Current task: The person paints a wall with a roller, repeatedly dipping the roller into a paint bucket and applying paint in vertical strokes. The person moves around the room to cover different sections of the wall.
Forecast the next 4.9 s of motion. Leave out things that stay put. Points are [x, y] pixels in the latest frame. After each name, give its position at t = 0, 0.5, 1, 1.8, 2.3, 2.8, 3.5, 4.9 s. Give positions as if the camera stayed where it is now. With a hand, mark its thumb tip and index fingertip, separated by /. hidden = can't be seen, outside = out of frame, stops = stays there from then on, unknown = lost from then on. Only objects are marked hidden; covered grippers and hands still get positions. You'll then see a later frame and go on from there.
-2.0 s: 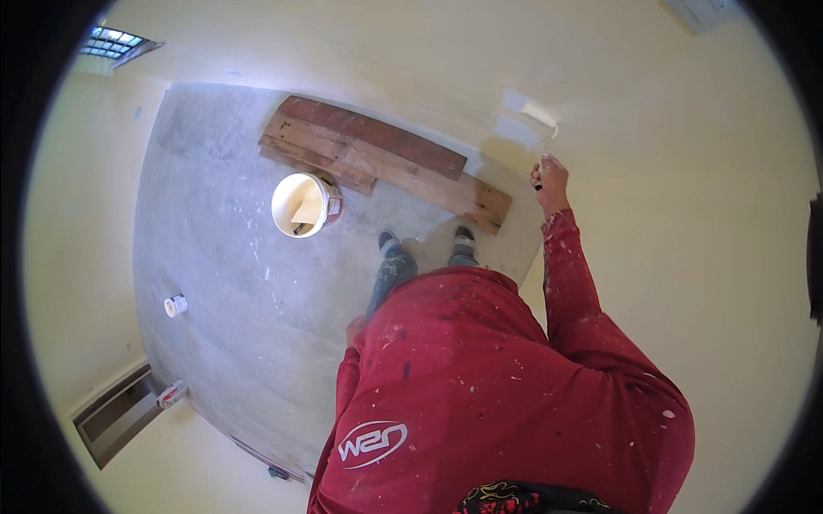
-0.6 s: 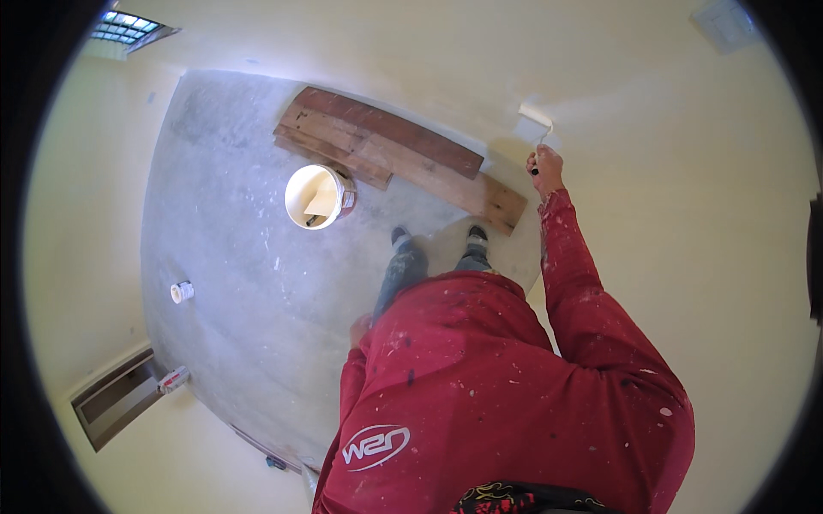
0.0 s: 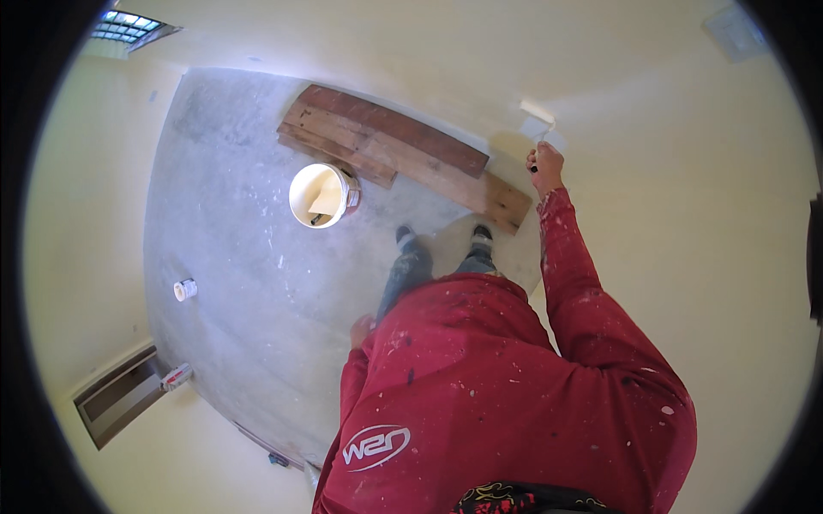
small paint roller: [540, 114] [539, 99] [536, 98] [554, 101] [542, 116] [563, 106] [565, 124] [595, 132]
right hand: [537, 141]/[536, 138] [536, 138]/[536, 135] [537, 141]/[536, 137] [552, 145]/[552, 140] [540, 145]/[539, 143] [558, 150]/[559, 145] [563, 158]/[562, 155] [595, 177]/[594, 172]

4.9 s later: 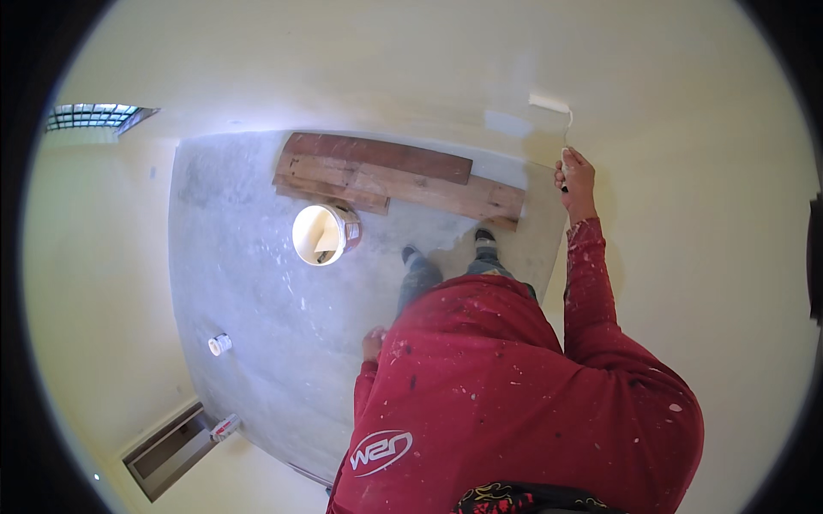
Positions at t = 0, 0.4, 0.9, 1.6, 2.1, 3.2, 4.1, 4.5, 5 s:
small paint roller: [552, 104] [557, 119] [566, 123] [566, 105] [557, 101] [532, 111] [521, 113] [504, 99] [499, 103]
left hand: [386, 332]/[382, 327] [379, 326]/[382, 322] [392, 328]/[391, 323] [389, 327]/[390, 322] [395, 336]/[396, 331] [390, 337]/[392, 333] [394, 343]/[398, 339] [384, 344]/[388, 340] [381, 342]/[382, 337]
right hand: [563, 151]/[563, 146] [566, 153]/[565, 149] [575, 159]/[575, 155] [581, 153]/[579, 148] [571, 149]/[568, 144] [541, 144]/[539, 141] [530, 140]/[527, 139] [512, 135]/[511, 133] [505, 130]/[504, 128]

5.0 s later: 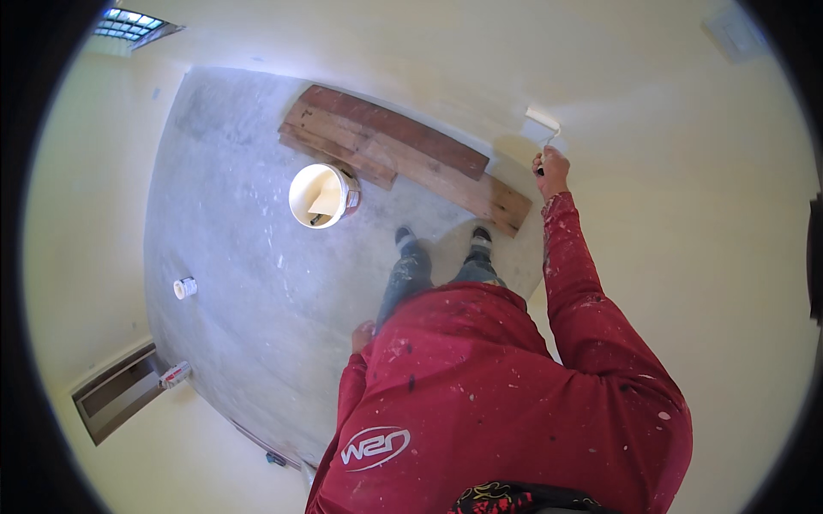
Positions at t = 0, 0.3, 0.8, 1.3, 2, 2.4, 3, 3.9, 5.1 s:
small paint roller: [545, 120] [543, 104] [537, 96] [526, 108] [519, 108] [521, 86] [530, 223] [384, 205] [335, 208]
left hand: [372, 326]/[373, 321] [375, 330]/[377, 326] [377, 331]/[376, 325] [373, 329]/[372, 322] [374, 328]/[377, 324] [367, 319]/[371, 317] [346, 279]/[349, 276] [368, 307]/[358, 305] [333, 304]/[326, 311]
right hand: [545, 146]/[543, 143] [544, 143]/[542, 142] [537, 136]/[537, 134] [525, 133]/[524, 132] [519, 129]/[517, 129] [522, 130]/[523, 126] [518, 269]/[523, 264] [401, 242]/[409, 234] [341, 215]/[341, 216]

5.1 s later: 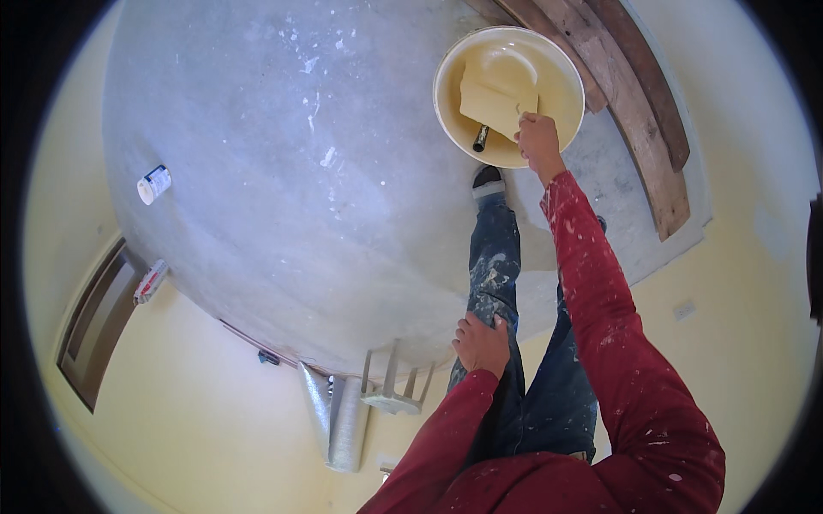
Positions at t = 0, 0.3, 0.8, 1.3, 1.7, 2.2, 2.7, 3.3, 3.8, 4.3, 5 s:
small paint roller: [509, 98] [546, 66] [534, 74] [539, 86] [542, 139] [720, 306] [750, 345] [761, 274] [778, 250] [789, 264] [785, 259]
left hand: [496, 318]/[473, 321] [503, 302]/[479, 301] [495, 302]/[472, 302] [499, 306]/[476, 307] [504, 309]/[479, 310] [528, 319]/[497, 307] [605, 338]/[605, 317] [690, 273]/[689, 258] [711, 286]/[720, 272] [697, 305]/[708, 287] [693, 303]/[704, 284]
right hand: [519, 117]/[515, 118] [545, 88]/[541, 91] [530, 96]/[530, 100] [535, 112]/[539, 116] [557, 196]/[546, 188] [684, 381]/[680, 361] [710, 384]/[710, 372] [726, 304]/[727, 293] [741, 257]/[743, 248] [753, 264]/[756, 254] [749, 260]/[753, 252]

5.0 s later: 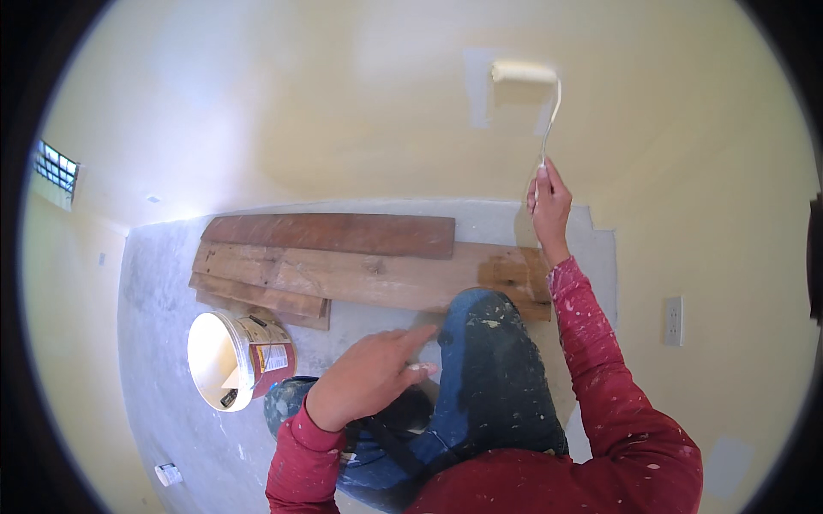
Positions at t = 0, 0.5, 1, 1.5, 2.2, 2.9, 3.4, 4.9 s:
small paint roller: [529, 73] [533, 130] [550, 103] [545, 139] [541, 82] [523, 92] [509, 131] [488, 131]
right hand: [542, 170]/[539, 157] [542, 210]/[541, 198] [560, 186]/[559, 174] [553, 213]/[553, 202] [551, 174]/[550, 161] [535, 184]/[534, 171] [523, 208]/[521, 198] [500, 208]/[499, 198]

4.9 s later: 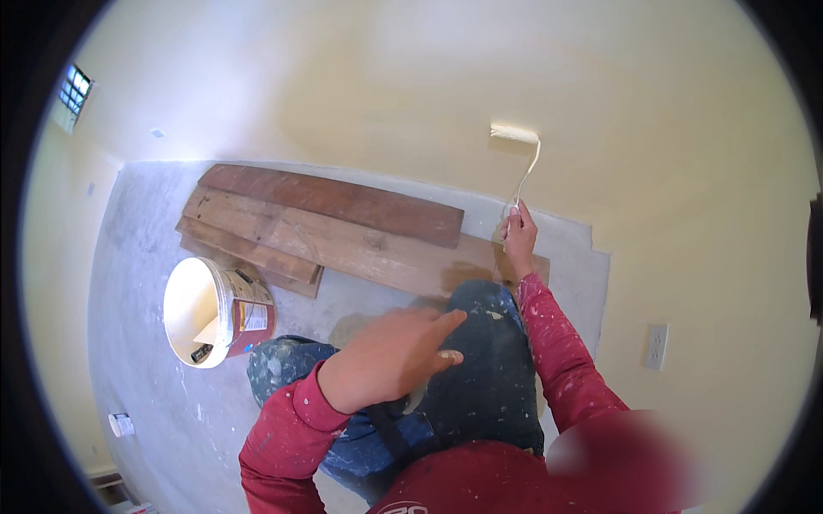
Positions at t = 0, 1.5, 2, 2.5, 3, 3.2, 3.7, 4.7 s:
small paint roller: [518, 134] [501, 133] [496, 114] [513, 73] [512, 133] [516, 126] [546, 79] [576, 70]
right hand: [515, 208]/[514, 199] [501, 202]/[500, 192] [492, 194]/[492, 183] [510, 164]/[506, 152] [511, 207]/[510, 198] [513, 203]/[512, 192] [539, 171]/[536, 158] [563, 162]/[560, 149]

